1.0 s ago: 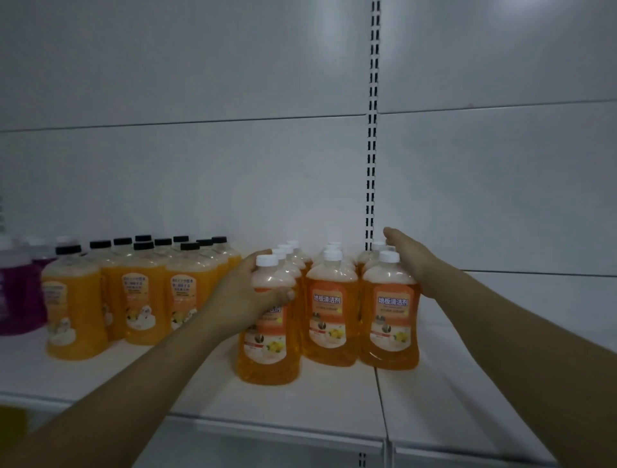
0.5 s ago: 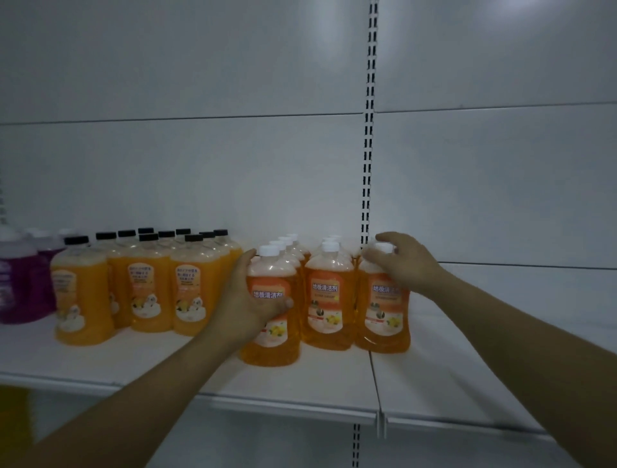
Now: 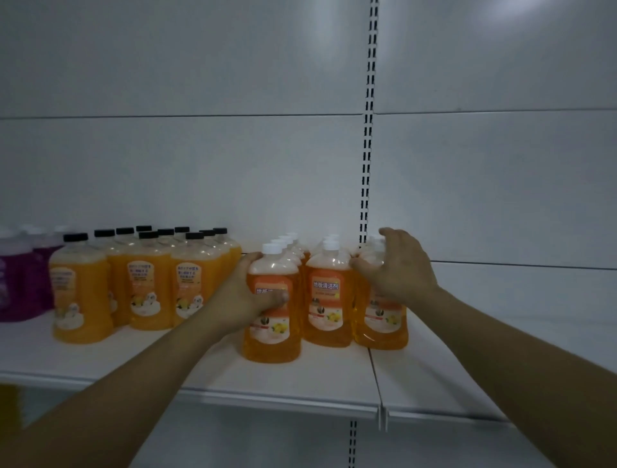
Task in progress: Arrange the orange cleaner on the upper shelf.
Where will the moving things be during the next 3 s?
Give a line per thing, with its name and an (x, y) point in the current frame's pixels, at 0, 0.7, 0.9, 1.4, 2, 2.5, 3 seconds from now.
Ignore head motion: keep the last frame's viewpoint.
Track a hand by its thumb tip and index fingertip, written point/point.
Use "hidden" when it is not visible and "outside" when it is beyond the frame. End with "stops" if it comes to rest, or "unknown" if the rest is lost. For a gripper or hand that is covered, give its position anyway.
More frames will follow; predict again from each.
left hand: (290, 290)/(265, 248) (287, 303)/(257, 249) (289, 326)/(247, 256) (285, 341)/(259, 278) (282, 324)/(258, 273) (287, 292)/(269, 253) (257, 326)/(238, 285)
right hand: (351, 255)/(379, 227) (324, 259)/(327, 234) (329, 273)/(329, 236) (353, 301)/(388, 237) (353, 291)/(394, 235) (334, 281)/(352, 254) (312, 288)/(333, 244)

